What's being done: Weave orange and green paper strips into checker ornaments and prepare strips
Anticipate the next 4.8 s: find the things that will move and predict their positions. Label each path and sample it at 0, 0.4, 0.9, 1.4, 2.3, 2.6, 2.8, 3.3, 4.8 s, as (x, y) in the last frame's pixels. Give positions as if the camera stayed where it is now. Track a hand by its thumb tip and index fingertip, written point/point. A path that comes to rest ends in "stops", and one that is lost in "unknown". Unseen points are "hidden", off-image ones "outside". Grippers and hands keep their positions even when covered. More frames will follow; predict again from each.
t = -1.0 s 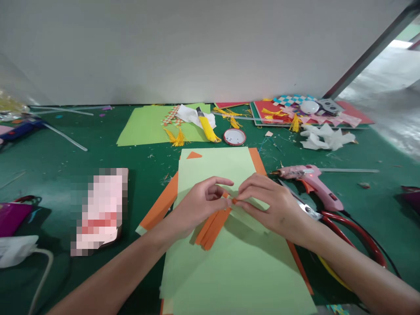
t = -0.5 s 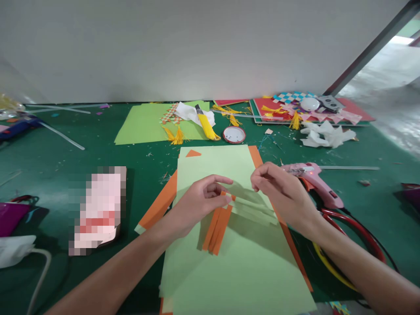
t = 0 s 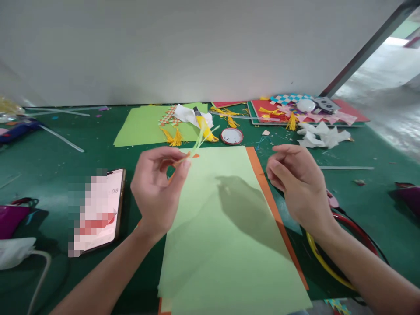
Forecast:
woven orange and green paper strips: (194, 151) (234, 203) (230, 198) (234, 202) (235, 203) (234, 203) (234, 202) (232, 201) (232, 206)
pink hot glue gun: (330, 198) (322, 188) (314, 178) (307, 176) (305, 175) (305, 175) (305, 175) (295, 177) (259, 187)
left hand: (195, 169)/(187, 159) (236, 226)/(237, 212) (226, 218)/(228, 210) (232, 220)/(230, 208) (223, 210)/(228, 207) (221, 210)/(228, 208) (224, 213)/(227, 209) (221, 211)/(224, 210) (219, 212)/(221, 214)
right hand: (272, 163)/(275, 153) (280, 160)/(278, 151) (321, 186)/(315, 176) (310, 194)/(318, 190) (302, 186)/(313, 189) (301, 186)/(313, 190) (303, 186)/(313, 189) (298, 191)/(305, 180) (268, 202)/(271, 195)

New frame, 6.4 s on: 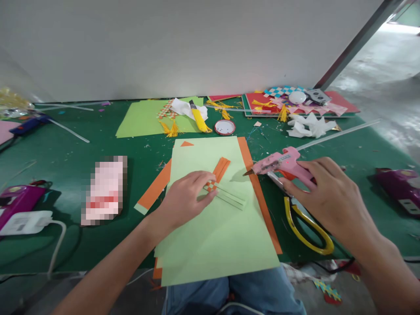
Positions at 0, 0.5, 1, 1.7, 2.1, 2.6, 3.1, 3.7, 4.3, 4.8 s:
pink hot glue gun: (285, 164) (291, 164) (292, 164) (290, 163) (290, 163) (266, 164) (278, 165) (278, 164) (253, 168) (245, 168)
left hand: (215, 189)/(214, 181) (210, 186)/(214, 180) (212, 184)/(221, 187) (207, 184)/(211, 185) (209, 184)/(213, 183) (210, 186)/(215, 179) (210, 183)/(212, 185) (210, 183)/(218, 178) (207, 184)/(213, 181) (206, 185)/(211, 184)
right hand: (284, 179)/(296, 166) (288, 180)/(301, 170) (289, 181)/(303, 169) (287, 180)/(301, 169) (286, 180)/(300, 170) (267, 179)/(276, 166) (276, 180)/(287, 170) (276, 180)/(286, 169) (256, 182)/(262, 171) (248, 182)/(254, 174)

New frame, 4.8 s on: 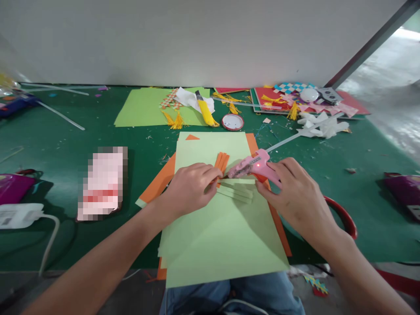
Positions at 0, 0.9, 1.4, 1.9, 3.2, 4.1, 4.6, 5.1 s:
pink hot glue gun: (257, 165) (258, 166) (257, 165) (257, 165) (261, 164) (310, 154) (294, 146) (287, 151)
left hand: (214, 182)/(218, 180) (220, 180)/(217, 182) (217, 179)/(210, 184) (217, 178)/(210, 184) (216, 179)/(214, 178) (220, 182)/(217, 176) (227, 184)/(217, 173) (226, 193)/(222, 176)
right hand: (259, 180)/(265, 172) (259, 181)/(264, 171) (260, 182)/(265, 169) (262, 182)/(265, 170) (262, 182)/(270, 168) (307, 166)/(319, 161) (292, 158)/(303, 154) (285, 163)/(294, 158)

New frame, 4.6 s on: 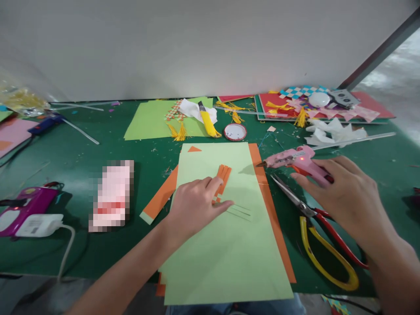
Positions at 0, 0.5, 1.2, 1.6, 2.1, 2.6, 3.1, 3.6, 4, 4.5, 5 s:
pink hot glue gun: (299, 161) (292, 165) (290, 166) (289, 165) (289, 165) (289, 165) (289, 165) (288, 166) (266, 168) (259, 168) (259, 167)
left hand: (228, 200)/(218, 188) (225, 211)/(222, 193) (204, 189)/(222, 187) (223, 195)/(226, 186) (225, 186)/(230, 188) (225, 186)/(233, 187) (226, 187)/(234, 184) (223, 185)/(227, 186) (220, 184)/(226, 185) stops
right hand: (296, 174)/(310, 169) (289, 179)/(300, 173) (287, 179)/(297, 172) (286, 179)/(296, 173) (288, 179)/(298, 173) (288, 178)/(298, 173) (287, 178)/(297, 173) (286, 179)/(298, 171) (270, 184)/(276, 172) (261, 185)/(267, 172) (263, 183)/(266, 176)

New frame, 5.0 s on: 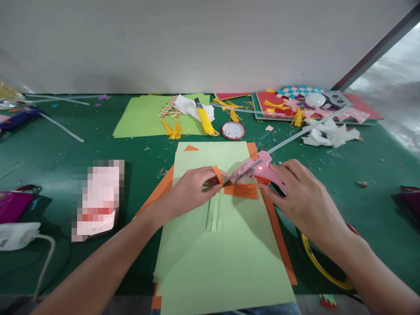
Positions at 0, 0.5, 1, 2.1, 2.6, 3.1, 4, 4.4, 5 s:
woven orange and green paper strips: (222, 195) (222, 195) (223, 195) (227, 196) (229, 196) (226, 193) (220, 190) (211, 168) (229, 177)
pink hot glue gun: (259, 167) (259, 167) (260, 167) (309, 163) (305, 159) (307, 157) (307, 161) stops
left hand: (219, 185)/(227, 185) (219, 185)/(227, 184) (217, 185)/(229, 178) (223, 185)/(227, 168) (226, 184)/(222, 168) (217, 194)/(229, 177) (215, 183)/(220, 171) (204, 166)/(203, 159) (219, 185)/(217, 170)
right hand: (264, 184)/(266, 176) (265, 184)/(268, 176) (266, 185)/(267, 177) (308, 182)/(320, 166) (301, 168)/(312, 170) (299, 169)/(310, 157) (236, 173)/(243, 184) (282, 131)/(281, 154) (225, 188)/(231, 193)

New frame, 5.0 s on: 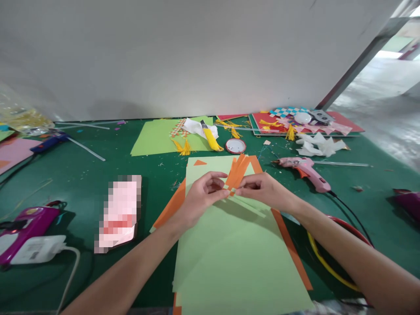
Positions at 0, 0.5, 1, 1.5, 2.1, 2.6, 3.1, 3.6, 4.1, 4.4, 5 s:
woven orange and green paper strips: (238, 185) (233, 180) (227, 175) (223, 170) (225, 174) (224, 174) (223, 174) (229, 176) (231, 177) (231, 179) (227, 179)
left hand: (231, 191)/(227, 179) (227, 187)/(224, 179) (227, 184)/(224, 185) (224, 179)/(222, 182) (226, 183)/(222, 186) (227, 183)/(221, 186) (226, 182)/(220, 188) (231, 186)/(230, 190) (233, 190)/(232, 192) (231, 189)/(227, 195) (230, 190)/(228, 195)
right hand: (236, 194)/(241, 199) (261, 158)/(261, 165) (262, 160)/(261, 150) (238, 185)/(243, 192) (237, 180)/(244, 190) (252, 172)/(252, 178) (249, 197)/(242, 190) (234, 189)/(234, 186) (239, 189)/(233, 188) (243, 184)/(242, 186) (235, 192)/(233, 188)

